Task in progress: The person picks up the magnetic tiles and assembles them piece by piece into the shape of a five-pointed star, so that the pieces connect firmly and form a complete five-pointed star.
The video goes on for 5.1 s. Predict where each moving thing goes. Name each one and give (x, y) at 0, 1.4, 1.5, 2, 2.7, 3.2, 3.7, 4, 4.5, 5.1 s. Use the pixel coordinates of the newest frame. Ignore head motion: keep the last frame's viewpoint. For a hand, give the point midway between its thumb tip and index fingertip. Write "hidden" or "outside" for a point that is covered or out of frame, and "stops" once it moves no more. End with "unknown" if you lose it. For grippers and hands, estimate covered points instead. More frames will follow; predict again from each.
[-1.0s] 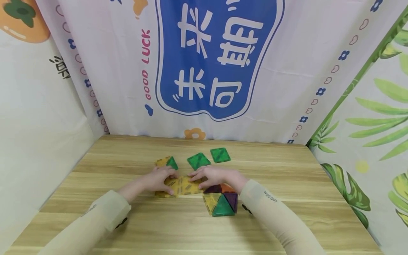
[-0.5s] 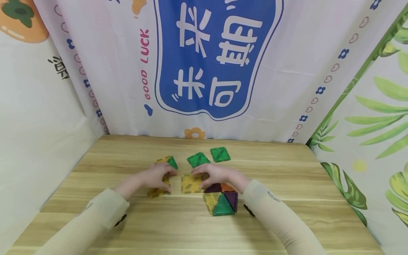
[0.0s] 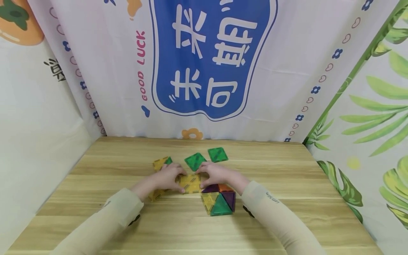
yellow magnetic tile pair: (191, 183) (197, 166) (199, 166) (204, 174) (205, 179) (206, 180) (205, 183) (205, 184) (205, 187) (203, 190)
left hand: (181, 182) (188, 161) (190, 161) (194, 170) (196, 174) (196, 176) (196, 179) (194, 182) (201, 187) (199, 191)
right hand: (192, 180) (199, 163) (200, 161) (200, 164) (202, 170) (205, 171) (202, 176) (202, 174) (211, 159) (215, 164)

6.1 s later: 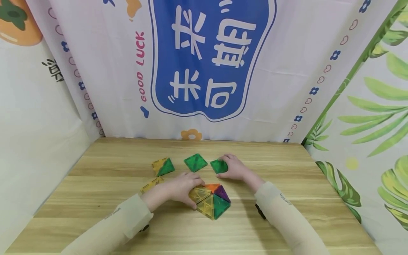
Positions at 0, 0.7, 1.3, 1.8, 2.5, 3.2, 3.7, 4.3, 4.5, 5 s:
yellow magnetic tile pair: (198, 194) (194, 196) (194, 196) (194, 196) (194, 196) (194, 196) (193, 197) (199, 204) (202, 205) (204, 206)
green magnetic tile pair: (219, 166) (214, 166) (211, 167) (211, 174) (208, 179) (205, 180) (204, 179) (199, 184) (199, 186) (197, 188)
left hand: (197, 195) (201, 162) (200, 162) (202, 165) (201, 170) (186, 161) (187, 167) (185, 168) (185, 168) (186, 161)
right hand: (212, 166) (207, 168) (208, 159) (209, 163) (206, 171) (204, 178) (200, 194) (204, 193) (206, 192) (207, 189)

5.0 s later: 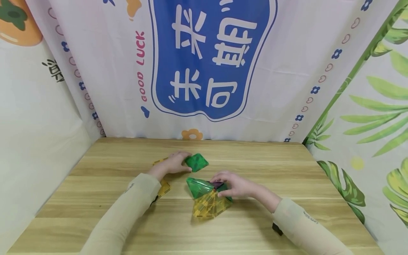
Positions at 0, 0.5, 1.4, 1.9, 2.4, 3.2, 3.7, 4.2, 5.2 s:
yellow magnetic tile pair: (205, 206) (207, 206) (208, 208) (208, 208) (208, 208) (208, 208) (208, 208) (208, 208) (213, 208)
green magnetic tile pair: (198, 188) (194, 192) (191, 195) (191, 195) (191, 195) (191, 195) (191, 195) (191, 195) (193, 198)
green magnetic tile pair: (196, 162) (197, 162) (195, 166) (200, 164) (203, 166) (203, 176) (201, 179) (200, 179) (198, 178)
multicolored magnetic tile pentagon: (216, 195) (211, 191) (211, 191) (211, 191) (211, 191) (211, 191) (211, 191) (211, 192) (207, 191)
left hand: (187, 161) (189, 161) (188, 161) (195, 157) (195, 160) (194, 171) (189, 170) (166, 174) (154, 182)
right hand: (208, 189) (205, 189) (205, 170) (204, 161) (204, 161) (201, 170) (200, 172) (200, 179) (198, 190)

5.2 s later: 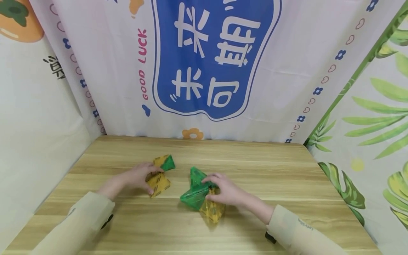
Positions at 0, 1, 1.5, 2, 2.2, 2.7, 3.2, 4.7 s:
yellow magnetic tile pair: (214, 208) (223, 203) (224, 201) (224, 200) (225, 199) (225, 199) (224, 198) (222, 196)
yellow magnetic tile pair: (157, 184) (157, 176) (157, 179) (160, 178) (160, 178) (162, 176) (161, 171) (195, 173)
green magnetic tile pair: (194, 198) (201, 203) (203, 205) (204, 205) stops
green magnetic tile pair: (198, 178) (194, 186) (192, 188) (192, 189) (191, 190) (191, 191) (190, 193) (189, 195)
left hand: (154, 181) (153, 174) (153, 176) (157, 179) (158, 179) (158, 177) (162, 159) (186, 162)
right hand: (198, 189) (202, 187) (204, 188) (203, 188) (204, 189) (204, 189) (201, 188) (196, 163)

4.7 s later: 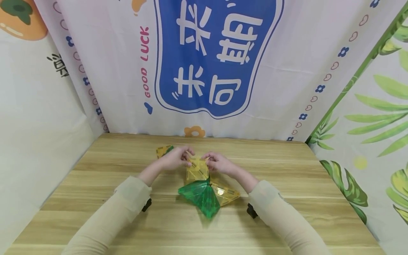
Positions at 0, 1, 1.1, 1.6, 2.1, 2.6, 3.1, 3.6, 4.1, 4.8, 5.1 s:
yellow magnetic tile pair: (224, 194) (224, 194) (224, 194) (224, 194) (224, 194) (219, 189) (215, 186) (215, 183) (218, 181) stops
yellow magnetic tile pair: (197, 170) (195, 176) (196, 176) (196, 176) (197, 177) (196, 175) (194, 177) (191, 183) stops
green magnetic tile pair: (208, 203) (208, 203) (208, 203) (208, 203) (208, 203) (210, 206) (213, 207) (218, 203) (221, 199) stops
green magnetic tile pair: (192, 191) (192, 191) (192, 191) (192, 191) (192, 191) (190, 194) (191, 197) (196, 199) (199, 199) stops
yellow and green magnetic tile pair: (165, 151) (165, 151) (165, 151) (165, 151) (165, 151) (168, 151) (166, 153) (167, 154) (168, 155) (166, 163) (168, 162)
left hand: (188, 160) (187, 167) (187, 168) (189, 166) (188, 163) (167, 151) (158, 153) stops
right hand: (198, 161) (197, 172) (198, 171) (206, 172) (208, 173) (198, 185) (197, 188) (200, 187) (203, 184) (204, 186) (204, 182)

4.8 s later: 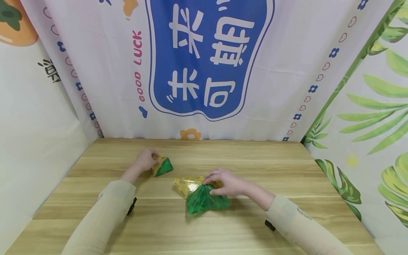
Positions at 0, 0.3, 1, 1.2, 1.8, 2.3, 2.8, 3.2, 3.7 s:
yellow and green magnetic tile pair: (162, 166) (164, 165) (184, 153) (191, 153) (198, 161) (199, 166) (198, 169) stops
left hand: (155, 159) (155, 157) (173, 147) (181, 147) (188, 154) (187, 162) (187, 164) (189, 166) (177, 173)
right hand: (201, 189) (201, 185) (203, 161) (204, 154) (201, 155) (199, 160) (199, 165) (199, 168) (211, 166)

